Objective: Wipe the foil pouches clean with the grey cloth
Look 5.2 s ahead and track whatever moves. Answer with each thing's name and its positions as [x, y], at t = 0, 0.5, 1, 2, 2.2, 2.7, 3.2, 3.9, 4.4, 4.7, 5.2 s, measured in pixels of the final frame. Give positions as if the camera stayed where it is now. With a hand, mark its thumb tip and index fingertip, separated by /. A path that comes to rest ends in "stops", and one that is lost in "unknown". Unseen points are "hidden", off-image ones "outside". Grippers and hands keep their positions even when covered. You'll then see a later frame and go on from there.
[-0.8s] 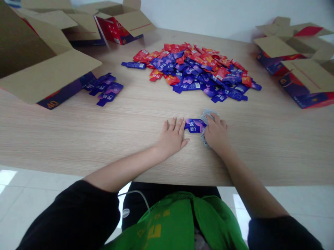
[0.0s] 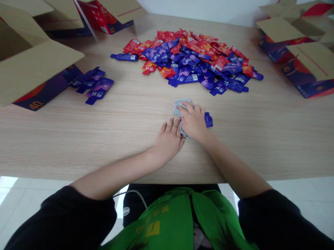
grey cloth: [180, 112] [204, 116] [184, 110] [189, 107] [180, 109] [210, 114] [213, 120] [210, 123] [204, 113] [180, 113] [196, 112]
purple foil pouch: [207, 120] [194, 121] [208, 118] [184, 119] [207, 118] [197, 120] [196, 118] [194, 122] [193, 119] [207, 117] [192, 121]
left hand: [183, 137]/[180, 123] [184, 137]/[183, 123] [184, 137]/[181, 126] [183, 137]/[181, 126] [184, 138]/[180, 127] [184, 133]/[182, 124] [189, 130]/[187, 114] [183, 132]/[182, 118] [185, 136]/[184, 123] [184, 139]/[180, 126] [183, 136]/[187, 123]
right hand: [182, 117]/[177, 108] [206, 120]/[201, 108] [189, 112]/[182, 101] [193, 110]/[187, 96] [183, 113]/[177, 103] [212, 115]/[210, 104] [213, 117]/[204, 108] [213, 119]/[204, 110] [207, 110]/[198, 94] [183, 116]/[176, 106] [200, 115]/[196, 103]

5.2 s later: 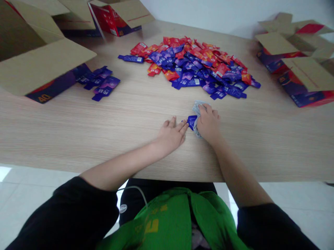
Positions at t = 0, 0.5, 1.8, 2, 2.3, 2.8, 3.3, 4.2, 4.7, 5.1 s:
grey cloth: [197, 115] [213, 123] [183, 116] [199, 117] [204, 122] [207, 121] [194, 118] [191, 116] [209, 121] [184, 115]
purple foil pouch: [193, 122] [199, 124] [210, 123] [193, 125] [196, 126] [196, 126] [190, 126] [189, 125] [197, 126] [210, 125]
left hand: [184, 136]/[188, 124] [181, 136]/[186, 126] [177, 135]/[184, 129] [176, 135]/[185, 128] [179, 136]/[184, 127] [180, 134]/[184, 125] stops
right hand: [201, 117]/[197, 106] [216, 120]/[209, 110] [188, 120]/[180, 110] [202, 120]/[195, 110] [208, 124]/[200, 115] [212, 118]/[202, 106] [196, 124]/[190, 114] [194, 121]/[188, 113] [213, 121]/[207, 111] [187, 121]/[181, 111]

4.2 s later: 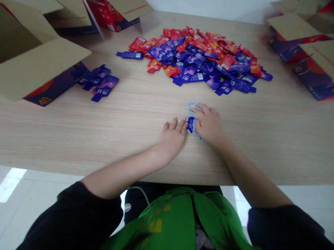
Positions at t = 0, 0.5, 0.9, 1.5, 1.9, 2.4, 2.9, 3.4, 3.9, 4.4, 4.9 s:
grey cloth: [194, 115] [214, 119] [187, 114] [215, 118] [184, 114] [215, 118] [184, 112] [214, 117] [211, 122] [186, 120] [217, 128]
purple foil pouch: [192, 124] [200, 125] [215, 124] [200, 124] [213, 123] [201, 124] [213, 122] [200, 123] [198, 125] [211, 126] [199, 125]
right hand: [198, 120]/[190, 111] [218, 119]/[211, 108] [190, 120]/[183, 110] [219, 115]/[210, 104] [188, 118]/[180, 110] [217, 120]/[212, 108] [190, 115]/[182, 105] [218, 118]/[211, 107] [213, 120]/[209, 112] [187, 129]/[183, 118] [220, 131]/[212, 120]

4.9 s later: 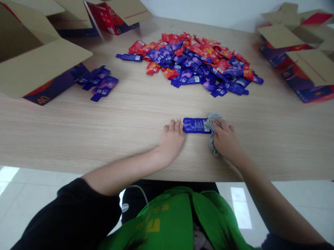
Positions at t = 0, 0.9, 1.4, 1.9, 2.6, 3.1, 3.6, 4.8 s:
grey cloth: [213, 128] [213, 130] [190, 127] [219, 141] [195, 121] [212, 126] [206, 122] [216, 129]
purple foil pouch: [196, 125] [196, 125] [204, 122] [196, 125] [188, 126] [196, 124] stops
right hand: [216, 131]/[208, 121] [215, 136]/[207, 124] [196, 137]/[185, 129] [221, 139]/[210, 131] [195, 132]/[192, 117] [215, 128]/[210, 113] [207, 130]/[201, 119] [221, 132]/[207, 123]

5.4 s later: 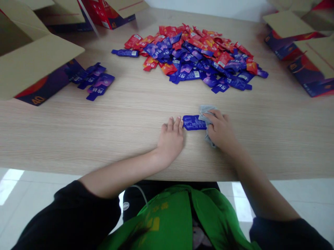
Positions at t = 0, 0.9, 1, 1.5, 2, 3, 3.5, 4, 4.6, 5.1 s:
grey cloth: [207, 119] [214, 126] [216, 127] [187, 119] [216, 128] [220, 133] [191, 129] [217, 139] [197, 122] [217, 129]
purple foil pouch: [196, 123] [197, 125] [197, 126] [187, 130] [197, 126] [198, 125] [206, 122] [197, 125] [189, 126] [198, 124]
right hand: [210, 125]/[201, 115] [216, 132]/[209, 121] [220, 131]/[212, 122] [191, 130]/[180, 122] [219, 134]/[208, 125] [223, 136]/[212, 127] [197, 138]/[186, 130] [217, 140]/[212, 124] [198, 134]/[191, 120] [220, 133]/[212, 123]

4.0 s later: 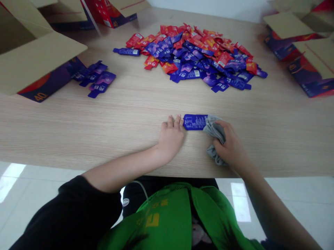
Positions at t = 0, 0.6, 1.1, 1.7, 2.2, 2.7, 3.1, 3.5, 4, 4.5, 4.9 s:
grey cloth: [216, 136] [196, 120] [216, 127] [199, 116] [205, 115] [204, 117] [205, 117] [195, 118] [214, 122] [203, 119] [211, 120]
purple foil pouch: [196, 122] [188, 123] [197, 122] [192, 123] [195, 122] [193, 122] [195, 122] [188, 123] [197, 122] [193, 122] [197, 122]
right hand: [216, 137]/[212, 122] [197, 131]/[191, 118] [219, 131]/[211, 121] [202, 125]/[197, 113] [206, 121]/[200, 105] [203, 127]/[200, 113] [207, 124]/[200, 109] [196, 130]/[192, 116] [217, 125]/[210, 114] [205, 128]/[199, 115] [213, 120]/[204, 110]

